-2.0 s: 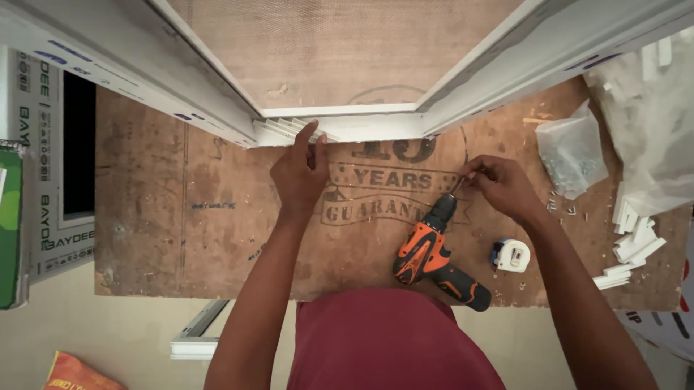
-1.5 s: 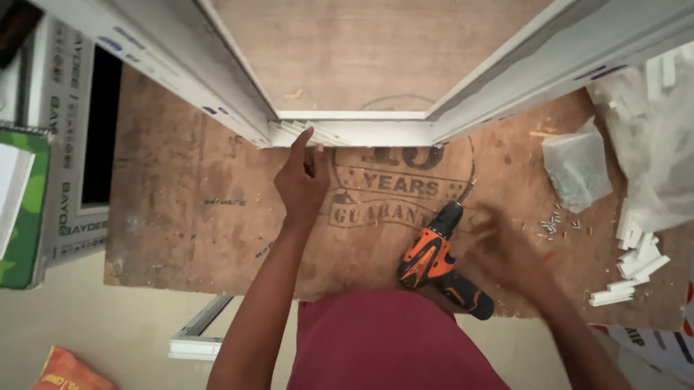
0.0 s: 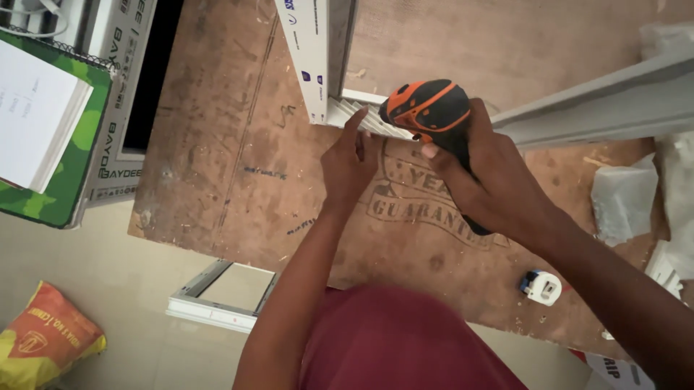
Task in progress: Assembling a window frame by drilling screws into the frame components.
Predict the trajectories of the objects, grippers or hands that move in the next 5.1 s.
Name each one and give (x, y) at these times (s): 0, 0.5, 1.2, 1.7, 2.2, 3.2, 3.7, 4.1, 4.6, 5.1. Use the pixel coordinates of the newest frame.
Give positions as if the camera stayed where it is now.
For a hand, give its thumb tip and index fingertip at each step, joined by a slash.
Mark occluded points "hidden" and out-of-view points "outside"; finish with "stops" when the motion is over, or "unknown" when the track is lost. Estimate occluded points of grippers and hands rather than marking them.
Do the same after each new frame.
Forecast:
orange and black cordless drill: (436, 121) (425, 110) (415, 103) (411, 104) (413, 102) (417, 131) (430, 115) (476, 172) (445, 131) (426, 129)
left hand: (368, 134)/(363, 108) (367, 133)/(364, 106) (364, 135)/(364, 106) (366, 136)/(365, 109) (365, 135)/(363, 107) (378, 145)/(374, 115) (375, 141)/(375, 118) stops
right hand: (429, 149)/(447, 120) (418, 139)/(438, 110) (410, 137)/(437, 101) (409, 135)/(432, 99) (414, 138)/(437, 99) (430, 161)/(414, 106) (448, 153)/(449, 93) (469, 202)/(480, 146) (430, 164)/(438, 118) (422, 156)/(423, 115)

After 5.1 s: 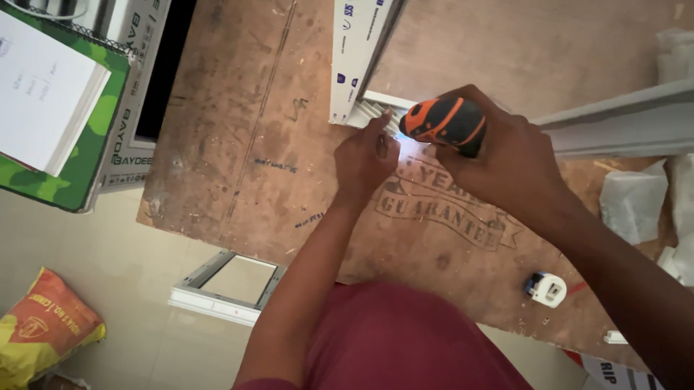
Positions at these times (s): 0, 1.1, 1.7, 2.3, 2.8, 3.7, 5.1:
orange and black cordless drill: (446, 125) (453, 117) (454, 119) (425, 109) (423, 110) (484, 180) (464, 262)
left hand: (388, 136)/(389, 113) (401, 142)/(396, 118) (402, 138)/(384, 108) (401, 135)/(374, 108) (398, 134)/(372, 109) (409, 145)/(396, 116) (394, 169)/(391, 149)
right hand: (441, 151)/(443, 110) (447, 151)/(458, 114) (444, 153)/(454, 111) (416, 136)/(425, 101) (415, 137)/(427, 102) (463, 206)/(485, 160) (418, 155)/(415, 135)

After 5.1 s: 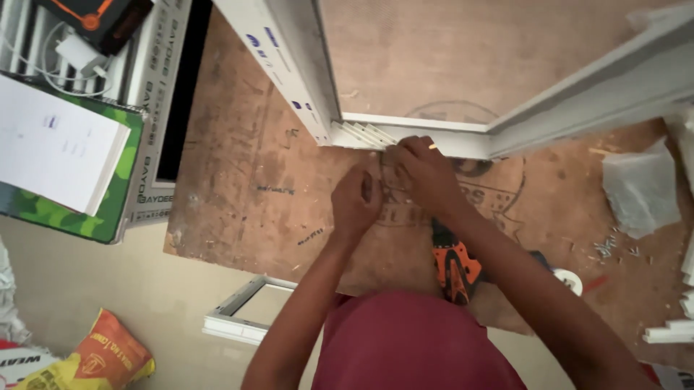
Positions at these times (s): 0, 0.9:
left hand: (382, 182)/(376, 164) (379, 171)/(368, 144)

